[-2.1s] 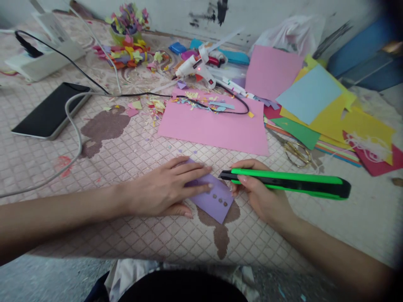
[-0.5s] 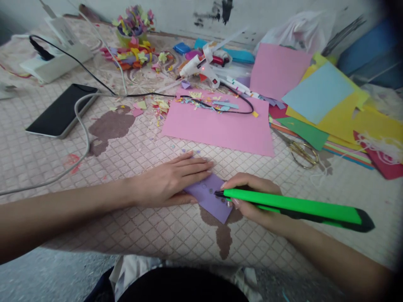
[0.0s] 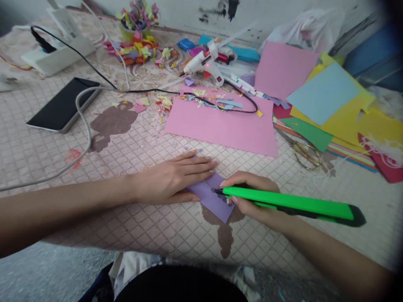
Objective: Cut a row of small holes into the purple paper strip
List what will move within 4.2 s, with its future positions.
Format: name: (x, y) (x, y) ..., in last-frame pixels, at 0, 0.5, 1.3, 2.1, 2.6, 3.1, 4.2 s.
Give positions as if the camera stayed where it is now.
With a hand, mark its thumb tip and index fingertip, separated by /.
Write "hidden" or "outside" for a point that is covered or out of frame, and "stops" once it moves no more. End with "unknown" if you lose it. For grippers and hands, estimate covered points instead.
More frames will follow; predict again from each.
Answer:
purple paper strip: (210, 190) (210, 190) (211, 190) (216, 196) (215, 196) (213, 194) (211, 196)
green and black utility knife: (290, 204) (289, 205) (289, 206) (290, 174) (300, 186) (310, 209) (303, 223)
left hand: (200, 199)/(219, 175) (200, 199)/(218, 176) (200, 198)/(220, 176) (200, 217)/(210, 217) (201, 204)/(218, 179) (202, 209)/(221, 183) (203, 207)/(222, 186)
right hand: (232, 191)/(223, 189) (230, 191)/(222, 190) (230, 191)/(222, 190) (249, 170)/(246, 163) (247, 178)/(244, 170) (241, 192)/(236, 185) (236, 196)/(227, 195)

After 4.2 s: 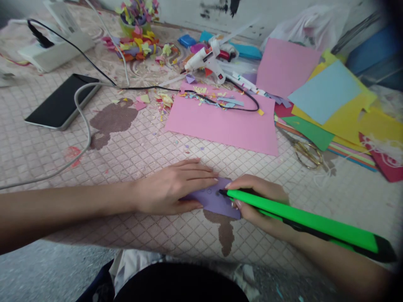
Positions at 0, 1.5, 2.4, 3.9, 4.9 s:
purple paper strip: (212, 195) (211, 194) (211, 187) (214, 187) (215, 187)
green and black utility knife: (305, 221) (302, 212) (296, 181) (309, 192) (306, 196)
left hand: (204, 205)/(223, 184) (205, 205)/(224, 184) (201, 210)/(222, 210) (198, 203)/(223, 191) (199, 203)/(224, 191)
right hand: (237, 195)/(228, 193) (237, 194)/(230, 192) (246, 172)/(243, 165) (249, 183)/(244, 179) (244, 187)/(237, 181)

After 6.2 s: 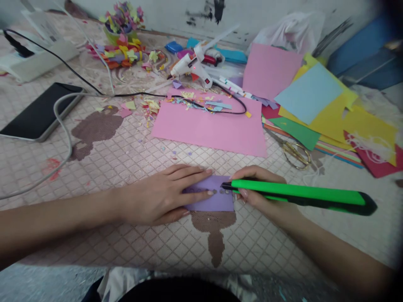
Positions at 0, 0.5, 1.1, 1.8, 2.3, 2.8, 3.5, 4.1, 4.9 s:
green and black utility knife: (298, 195) (304, 207) (301, 206) (298, 200) (300, 199) (298, 200) (299, 203) (299, 204) (297, 179)
right hand: (238, 189)/(233, 182) (239, 191)/(233, 188) (241, 191)/(231, 188) (240, 192)/(231, 188) (240, 192)/(234, 188) (241, 195)/(231, 190) (239, 193)/(230, 191) (238, 192)/(231, 191) (245, 181)/(240, 176)

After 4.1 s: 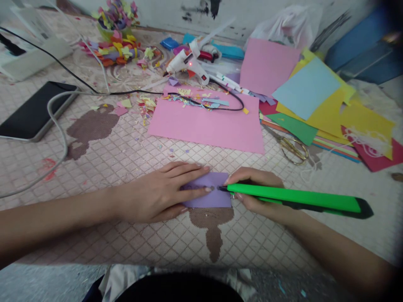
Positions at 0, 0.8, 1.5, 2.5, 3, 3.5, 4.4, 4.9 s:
purple paper strip: (202, 190) (201, 190) (199, 190) (200, 187) (199, 188) (200, 189) (200, 202) (201, 202)
green and black utility knife: (295, 198) (293, 174) (281, 150) (280, 163) (286, 160) (276, 177) (286, 171) (287, 170)
left hand: (185, 207)/(209, 194) (188, 211)/(211, 183) (186, 209)/(209, 176) (184, 212)/(212, 210) (187, 212)/(204, 173) (187, 210)/(205, 177) (192, 196)/(200, 160) (189, 215)/(203, 173)
right hand: (235, 189)/(228, 187) (242, 177)/(237, 172) (246, 159)/(238, 145) (246, 166)/(236, 155) (248, 156)/(246, 146) (238, 173)/(234, 150) (247, 161)/(242, 147) (247, 163)/(242, 150)

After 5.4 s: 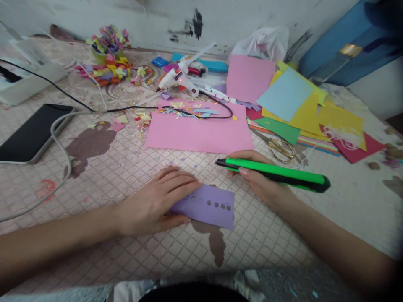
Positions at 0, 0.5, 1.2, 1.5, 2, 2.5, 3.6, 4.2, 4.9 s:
green and black utility knife: (274, 173) (277, 175) (284, 199) (284, 196) (268, 200) (268, 203) (262, 209) (262, 210) (260, 202)
left hand: (191, 218)/(205, 186) (191, 217)/(205, 185) (186, 209)/(204, 190) (179, 189)/(197, 176) (190, 210)/(201, 180) (194, 221)/(200, 180) (188, 204)/(203, 181) stops
right hand: (238, 170)/(232, 157) (235, 174)/(232, 163) (232, 205)/(222, 195) (235, 209)/(225, 201) (219, 207)/(207, 202) (218, 205)/(209, 205) (212, 206)/(205, 208) stops

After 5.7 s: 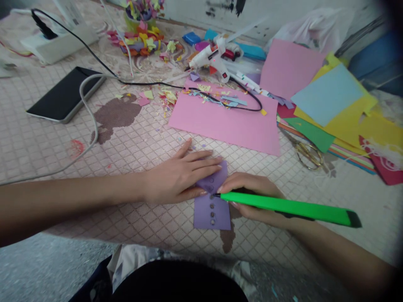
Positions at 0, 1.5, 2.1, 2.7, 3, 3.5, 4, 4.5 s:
purple paper strip: (212, 193) (211, 200) stops
green and black utility knife: (287, 207) (288, 207) (288, 208) (291, 196) (292, 196) (294, 213) (290, 209) (287, 208)
left hand: (203, 190)/(223, 171) (206, 198)/(225, 176) (206, 198)/(225, 175) (207, 201)/(222, 174) (205, 205)/(226, 177) (205, 205)/(226, 178) (205, 202)/(222, 179) (205, 202)/(222, 180)
right hand: (230, 197)/(221, 196) (232, 194)/(223, 191) (232, 195)/(222, 192) (238, 195)/(231, 187) (238, 203)/(230, 189) (228, 198)/(223, 193) stops

